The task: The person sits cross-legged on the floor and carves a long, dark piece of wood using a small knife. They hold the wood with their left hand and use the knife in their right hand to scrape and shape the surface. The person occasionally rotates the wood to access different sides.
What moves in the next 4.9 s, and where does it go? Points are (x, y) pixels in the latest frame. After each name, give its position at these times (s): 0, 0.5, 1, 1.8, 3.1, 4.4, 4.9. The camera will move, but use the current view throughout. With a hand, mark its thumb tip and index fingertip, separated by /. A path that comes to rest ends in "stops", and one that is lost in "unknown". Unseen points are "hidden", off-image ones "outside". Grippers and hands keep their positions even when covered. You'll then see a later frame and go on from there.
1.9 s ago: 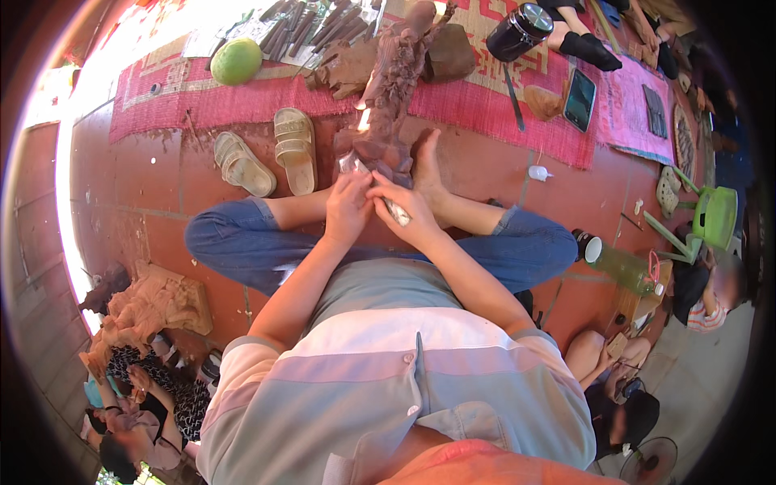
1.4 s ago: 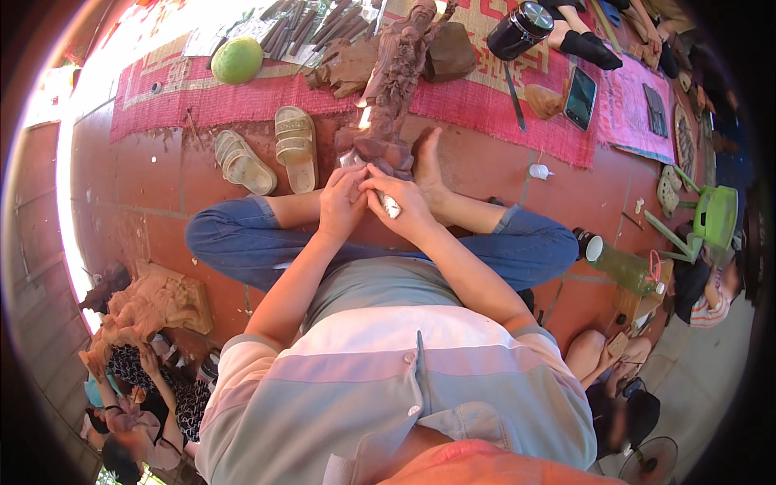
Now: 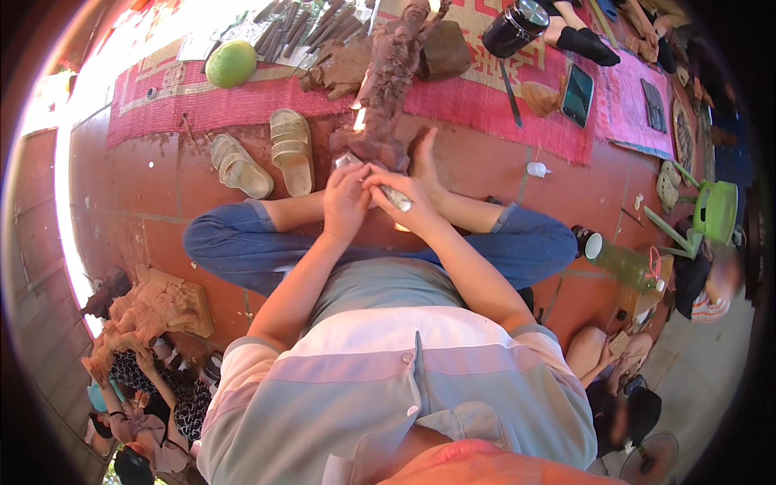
small carving knife: (389, 193) (396, 199) (388, 190) (392, 189) (414, 172) (402, 166) (419, 173)
left hand: (368, 187)/(368, 168) (371, 192)/(374, 173) (366, 185)/(368, 167) (367, 187)/(367, 170) (410, 205)/(381, 162) (383, 215)/(384, 207) (384, 217)/(384, 207)
right hand: (373, 191)/(369, 183) (376, 194)/(373, 189) (372, 188)/(368, 182) (374, 186)/(368, 183) (397, 172)/(391, 166) (396, 173)/(388, 169) (411, 172)/(407, 165)

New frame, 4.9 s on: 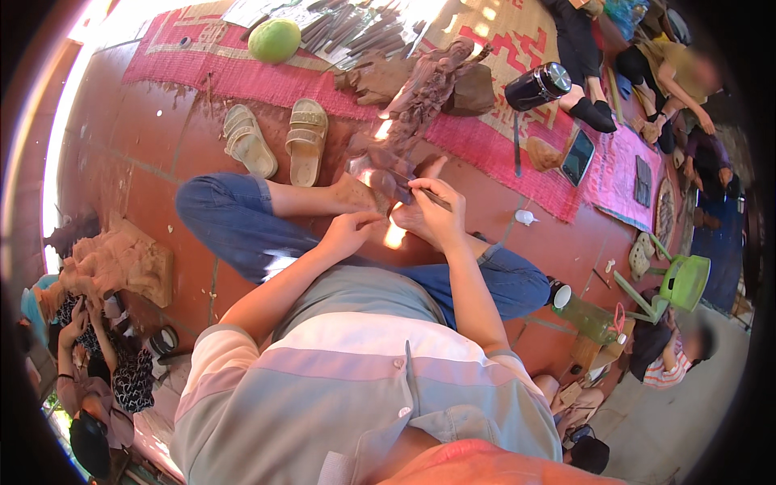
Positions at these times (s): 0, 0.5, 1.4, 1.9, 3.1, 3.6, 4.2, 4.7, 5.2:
small carving knife: (424, 192) (416, 177) (418, 182) (417, 173) (414, 195) (411, 199) (408, 185) (403, 200) (400, 198)
left hand: (377, 226)/(378, 218) (374, 227)/(376, 221) (371, 227)/(377, 209) (372, 228)/(378, 211) (348, 209)/(339, 181) (363, 189)/(359, 168) (359, 180)/(363, 158) (356, 173)/(367, 165) (333, 174)/(350, 169)
right hand: (418, 188)/(415, 182) (404, 186)/(404, 176) (406, 179)/(410, 176) (404, 175)/(404, 172) (398, 191)/(397, 189) (396, 194)/(402, 192) (392, 180)/(396, 179) (385, 190)/(388, 188) (385, 186)/(389, 184)

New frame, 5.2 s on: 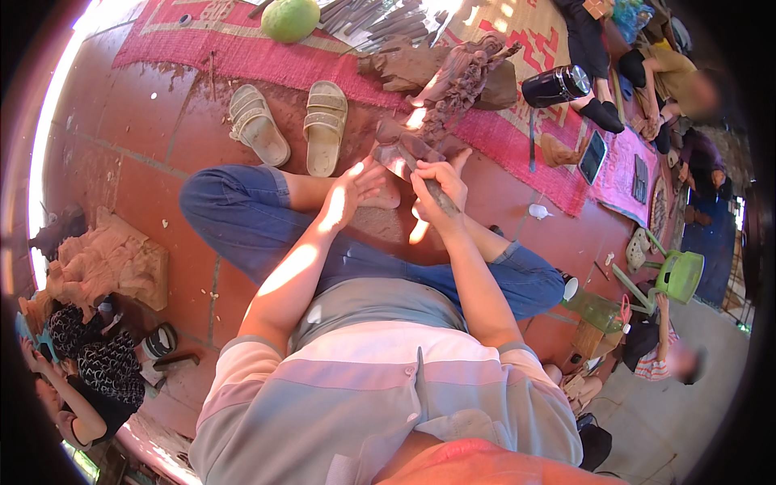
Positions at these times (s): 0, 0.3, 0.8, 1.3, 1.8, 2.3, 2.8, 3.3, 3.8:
small carving knife: (433, 190) (441, 185) (415, 203) (418, 195) (413, 192) (407, 194) (402, 209) (407, 208) (426, 224)
right hand: (417, 177)/(422, 175) (420, 171)/(423, 168) (401, 192)/(408, 189) (407, 185)/(411, 180) (403, 182)/(404, 179) (403, 184)/(404, 177) (395, 196)/(395, 190) (399, 193)/(399, 185) (412, 215)/(412, 206)

